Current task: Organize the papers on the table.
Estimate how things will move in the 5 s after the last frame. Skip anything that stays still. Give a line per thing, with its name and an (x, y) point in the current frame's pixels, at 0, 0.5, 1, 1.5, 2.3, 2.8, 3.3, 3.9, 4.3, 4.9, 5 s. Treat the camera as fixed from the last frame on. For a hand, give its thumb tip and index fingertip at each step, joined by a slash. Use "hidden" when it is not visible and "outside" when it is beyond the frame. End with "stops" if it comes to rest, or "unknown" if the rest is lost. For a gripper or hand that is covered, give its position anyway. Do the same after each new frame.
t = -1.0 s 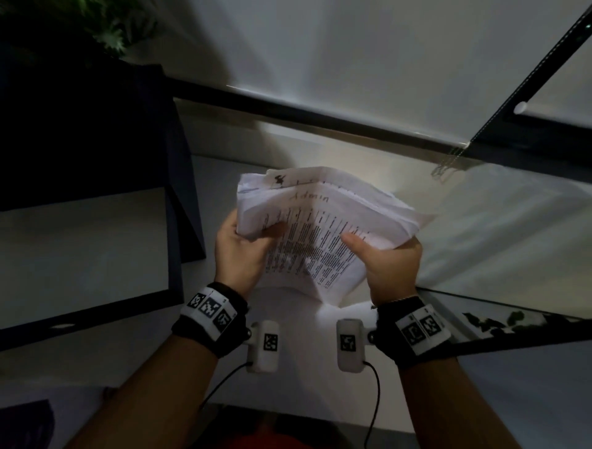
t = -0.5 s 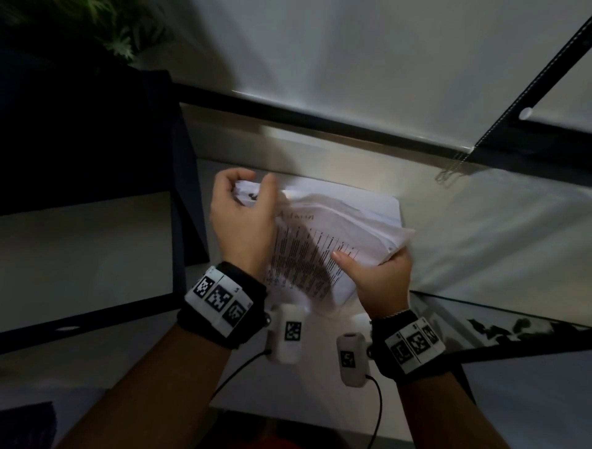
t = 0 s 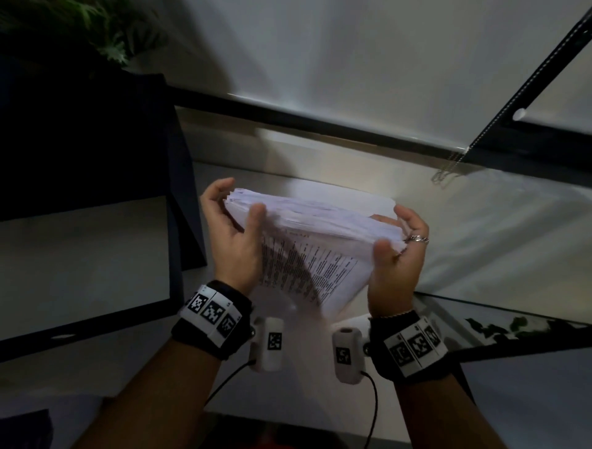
stack of printed white papers: (313, 248) (314, 243) (315, 239) (318, 243) (319, 247) (321, 251) (308, 261) (307, 258) (314, 244) stops
left hand: (261, 203)/(236, 188) (267, 204)/(246, 198) (284, 211)/(248, 189) (294, 235)/(257, 206) (284, 255)/(276, 241) (286, 269)/(280, 254) (285, 257)/(281, 254) (265, 267)/(260, 257) (266, 266)/(259, 256) (271, 213)/(250, 196) (265, 207)/(242, 177)
right hand: (374, 226)/(393, 213) (376, 212)/(390, 209) (348, 230)/(373, 214) (343, 246)/(356, 228) (338, 246)/(355, 231) (328, 274)/(338, 258) (338, 268)/(342, 257) (332, 278)/(341, 268) (326, 272)/(333, 262) (324, 273)/(333, 272) (325, 266)/(338, 250)

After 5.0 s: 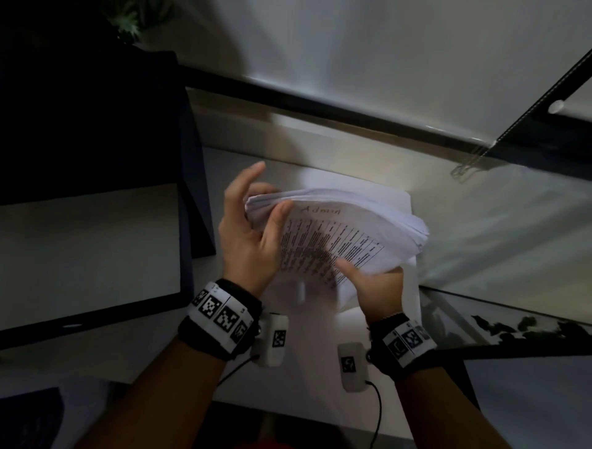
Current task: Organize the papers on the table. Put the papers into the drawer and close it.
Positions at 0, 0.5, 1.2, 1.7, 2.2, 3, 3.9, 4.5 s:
stack of printed white papers: (333, 239) (330, 236) (328, 232) (322, 258) (121, 370) (50, 270) (53, 264) hidden
dark drawer with pale interior: (89, 257) (89, 257) (89, 257) (89, 257) (89, 257) (89, 257) (78, 274) (109, 218)
left hand: (282, 200)/(260, 168) (289, 195)/(271, 172) (288, 235)/(282, 221) (266, 248)/(256, 229) (28, 409)/(35, 389) outside (94, 317)/(61, 253) (125, 221)/(87, 167)
right hand: (340, 262)/(354, 246) (392, 203)/(403, 198) (347, 257)/(356, 240) (369, 265)/(370, 250) (204, 329)/(191, 334) (127, 246)/(135, 254) (165, 220)/(189, 238) (200, 217)/(194, 225)

